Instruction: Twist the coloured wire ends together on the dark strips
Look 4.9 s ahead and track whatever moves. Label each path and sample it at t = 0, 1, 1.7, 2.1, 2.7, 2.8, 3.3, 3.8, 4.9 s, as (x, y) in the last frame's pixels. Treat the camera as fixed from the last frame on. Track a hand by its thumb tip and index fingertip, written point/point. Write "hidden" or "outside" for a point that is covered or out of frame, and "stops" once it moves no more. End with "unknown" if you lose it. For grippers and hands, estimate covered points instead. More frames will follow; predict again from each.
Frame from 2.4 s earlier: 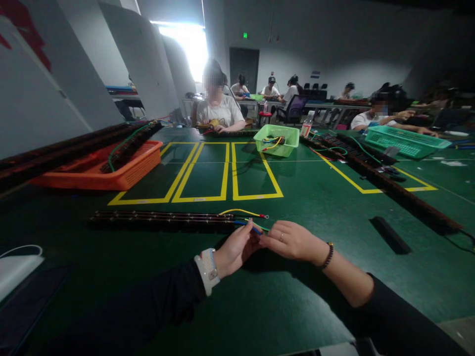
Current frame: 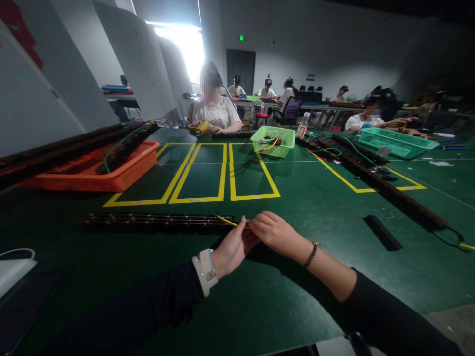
left hand: (249, 219)/(252, 225) (250, 217)/(259, 221) (250, 221)/(261, 227) (249, 220)/(262, 226) (252, 219)/(262, 225) (253, 220)/(261, 227) (252, 223)/(260, 232) (249, 220)/(259, 230) (275, 248)/(268, 258)
right hand: (254, 231)/(247, 228) (262, 218)/(260, 221) (258, 223)/(257, 223) (268, 221)/(267, 219) (266, 222)/(263, 221) (267, 217)/(263, 217) (263, 225)/(263, 227) (263, 247)/(258, 242) (257, 223)/(253, 215)

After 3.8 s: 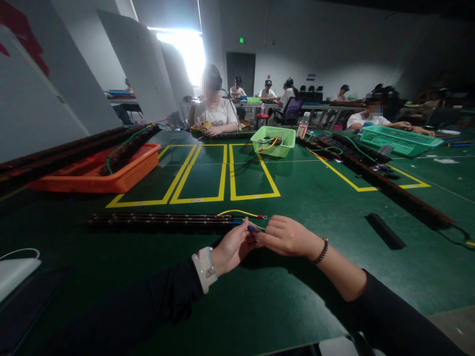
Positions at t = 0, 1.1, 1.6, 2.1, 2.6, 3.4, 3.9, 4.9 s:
dark strip with short coloured wires: (172, 220) (171, 221) (170, 220) (214, 178) (282, 119) (272, 128) (268, 136) (273, 136)
left hand: (249, 219)/(259, 228) (275, 246)/(268, 256) (275, 249)/(266, 259) (274, 249)/(267, 257) (273, 250)/(267, 256) (270, 249)/(267, 261) (272, 248)/(267, 257) (142, 152)/(135, 148)
right hand: (262, 245)/(258, 241) (257, 222)/(253, 214) (226, 229)/(226, 215) (253, 178)/(249, 161) (299, 120)/(307, 106) (278, 113)/(283, 110) (268, 121)/(273, 119) (273, 232)/(260, 224)

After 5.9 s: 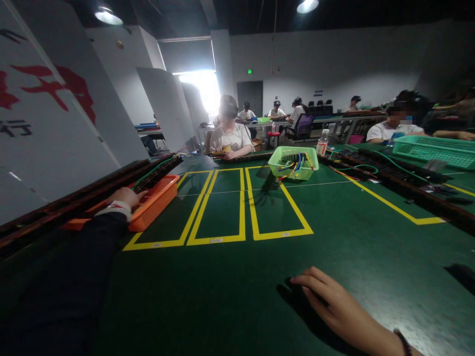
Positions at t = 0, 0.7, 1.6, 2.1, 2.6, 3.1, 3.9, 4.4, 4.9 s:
dark strip with long green wire and white cable tie: (154, 176) (161, 181) (215, 282) (222, 282) (213, 277) (217, 281) (215, 290) (217, 288) (219, 289)
left hand: (154, 186)/(135, 199) (143, 197)/(115, 184) (143, 293)/(150, 274) (177, 318)/(196, 282) (360, 337)/outside (334, 299)/(346, 325) (339, 313)/(359, 348) (322, 292)/(348, 316) (317, 287)/(350, 322)
right hand: (308, 293)/(291, 286) (311, 297)/(295, 290) (310, 285)/(302, 267) (310, 277)/(300, 270) (298, 279)/(298, 276) (301, 284)/(295, 283) (300, 291)/(297, 288) (308, 286)/(296, 284) (302, 288)/(301, 290)

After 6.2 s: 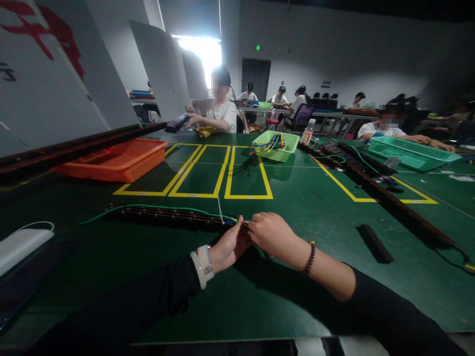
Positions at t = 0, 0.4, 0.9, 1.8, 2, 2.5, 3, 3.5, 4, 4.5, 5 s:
left hand: (246, 218)/(250, 225) (245, 215)/(255, 224) (247, 218)/(257, 224) (248, 219)/(255, 222) (248, 220)/(256, 223) (248, 220)/(257, 222) (246, 218)/(254, 229) (247, 217)/(255, 224) (255, 222)/(267, 241) stops
right hand: (250, 230)/(252, 230) (258, 219)/(258, 219) (258, 218)/(255, 218) (261, 220)/(249, 218) (257, 223)/(249, 221) (262, 230)/(263, 229) (263, 217)/(262, 220) (250, 233)/(251, 226) (260, 221)/(252, 224) (249, 223)/(247, 205) (250, 223)/(250, 219)

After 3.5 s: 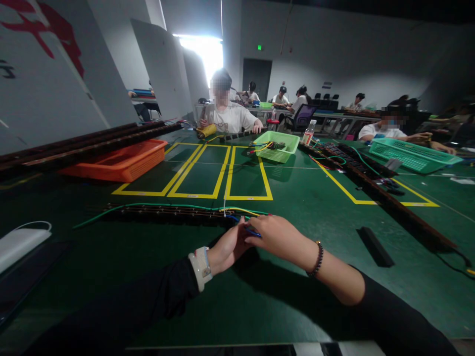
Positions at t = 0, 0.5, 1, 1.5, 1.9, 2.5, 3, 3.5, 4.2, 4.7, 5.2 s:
left hand: (246, 218)/(254, 226) (254, 224)/(266, 244) (255, 226)/(266, 244) (255, 225)/(267, 243) (254, 223)/(266, 237) (250, 221)/(262, 226) (248, 220)/(256, 224) (247, 222)/(251, 226) (245, 218)/(255, 224) stops
right hand: (249, 235)/(251, 227) (259, 223)/(251, 226) (248, 224)/(246, 206) (250, 225)/(249, 220) (250, 225)/(247, 225) (248, 222)/(250, 231) (249, 228)/(249, 230) (250, 234)/(253, 229) (259, 215)/(253, 212) (258, 218)/(255, 216) (259, 232)/(255, 230)

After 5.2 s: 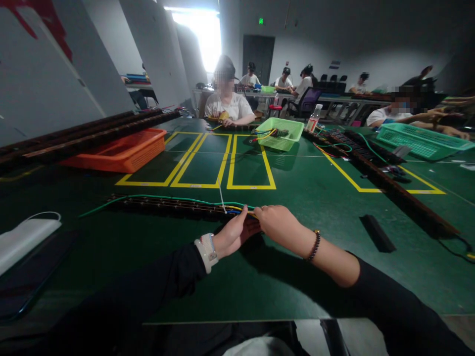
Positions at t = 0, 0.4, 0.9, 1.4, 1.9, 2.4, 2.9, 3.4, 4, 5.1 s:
left hand: (251, 208)/(259, 213) (251, 209)/(258, 214) (250, 210)/(259, 213) (250, 209)/(261, 213) (249, 208)/(261, 218) (249, 208)/(258, 214) (258, 211)/(270, 234) (259, 212)/(269, 236) (256, 210)/(269, 236) (250, 216)/(252, 216)
right hand: (262, 220)/(259, 218) (264, 214)/(255, 212) (262, 216)/(268, 216) (261, 213)/(265, 216) (262, 209)/(264, 212) (259, 221)/(252, 216) (262, 218)/(262, 224) (252, 216)/(249, 201) (254, 217)/(249, 213) (251, 222)/(247, 217)

